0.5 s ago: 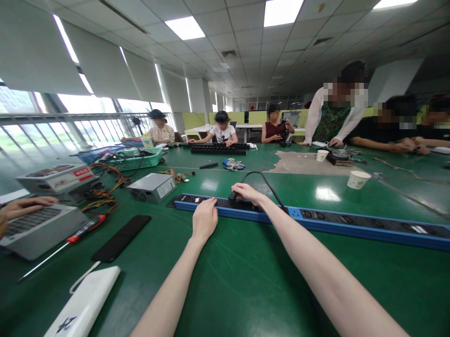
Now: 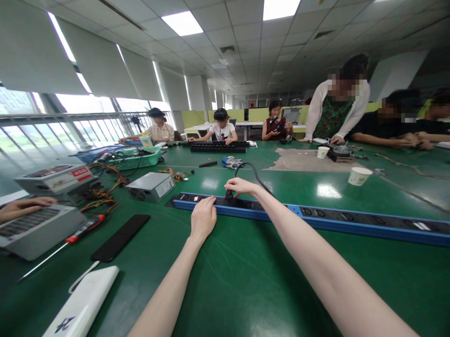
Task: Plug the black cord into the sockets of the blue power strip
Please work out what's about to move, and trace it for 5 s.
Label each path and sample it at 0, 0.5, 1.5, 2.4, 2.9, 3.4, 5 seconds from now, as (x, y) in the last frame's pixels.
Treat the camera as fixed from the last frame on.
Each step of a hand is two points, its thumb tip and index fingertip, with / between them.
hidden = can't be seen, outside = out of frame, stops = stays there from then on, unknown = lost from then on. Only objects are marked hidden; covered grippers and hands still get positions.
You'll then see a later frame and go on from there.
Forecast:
black power cord with plug: (259, 182) (261, 183) (283, 194) (355, 256) (351, 226) (349, 226) (342, 230)
right hand: (223, 190)/(228, 192) (224, 192)/(228, 194) (232, 182)/(234, 186) (295, 177)/(289, 177) (269, 200)/(269, 197) stops

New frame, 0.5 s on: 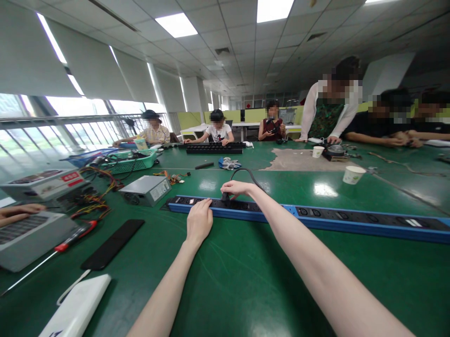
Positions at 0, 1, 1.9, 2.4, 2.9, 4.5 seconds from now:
black power cord with plug: (257, 183) (279, 195) (350, 256) (346, 225) (344, 225) (337, 230)
right hand: (220, 194)/(224, 196) (228, 184)/(230, 187) (289, 177)/(283, 177) (265, 201)/(265, 198) stops

